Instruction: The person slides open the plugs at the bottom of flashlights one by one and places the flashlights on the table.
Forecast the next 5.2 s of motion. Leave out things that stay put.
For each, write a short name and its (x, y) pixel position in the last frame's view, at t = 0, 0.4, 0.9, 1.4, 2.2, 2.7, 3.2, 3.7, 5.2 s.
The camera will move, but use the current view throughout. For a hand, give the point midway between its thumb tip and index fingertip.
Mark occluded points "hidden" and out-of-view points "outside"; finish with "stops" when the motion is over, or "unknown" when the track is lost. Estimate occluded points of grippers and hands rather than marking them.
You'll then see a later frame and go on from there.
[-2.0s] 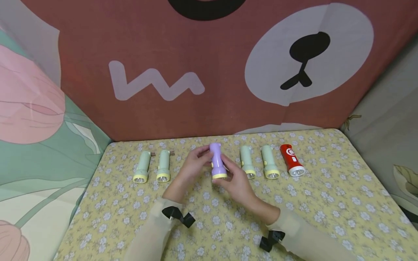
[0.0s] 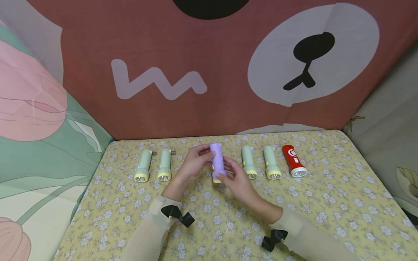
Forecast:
left hand: (216, 149) (218, 149) (221, 151) (221, 152) (221, 155) (220, 153) (220, 154) (220, 156) (220, 159)
right hand: (221, 165) (222, 166) (222, 166) (222, 168) (223, 171) (223, 171) stops

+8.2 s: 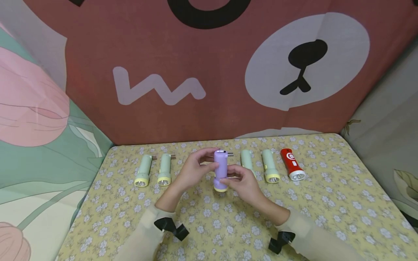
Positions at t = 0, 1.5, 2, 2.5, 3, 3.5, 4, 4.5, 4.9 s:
purple flashlight with yellow rim: (221, 170) (216, 164) (217, 163) (218, 161) (216, 160) (214, 160) (209, 160) (203, 161) (197, 160)
left hand: (221, 158) (213, 149) (213, 149) (213, 150) (214, 150) (211, 151) (206, 151) (199, 152) (194, 152)
right hand: (222, 176) (221, 173) (223, 173) (223, 171) (221, 170) (218, 170) (214, 169) (206, 170) (200, 169)

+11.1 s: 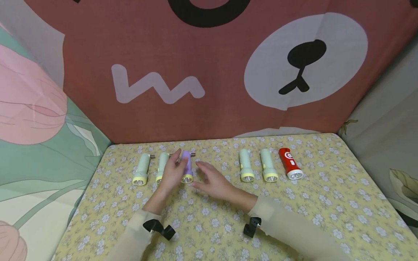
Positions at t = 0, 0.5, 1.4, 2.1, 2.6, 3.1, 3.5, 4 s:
left hand: (185, 153) (197, 152) (231, 149) (240, 148) (242, 150) stops
right hand: (196, 172) (222, 170) (250, 167) stops

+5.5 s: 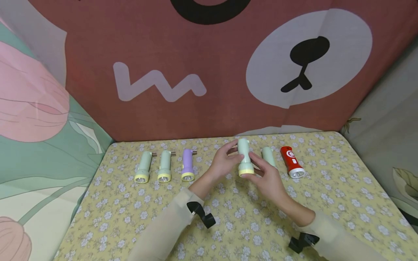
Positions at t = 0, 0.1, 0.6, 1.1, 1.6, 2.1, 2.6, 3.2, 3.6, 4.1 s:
mint green flashlight with yellow rim: (245, 157) (244, 157) (242, 160) (239, 162) (237, 163) stops
left hand: (243, 147) (243, 148) (240, 150) (236, 149) (233, 147) (234, 150) (233, 148) (236, 149) (236, 150) (237, 153)
right hand: (248, 164) (247, 164) (245, 168) (243, 170) (239, 174) (238, 174) (238, 171) stops

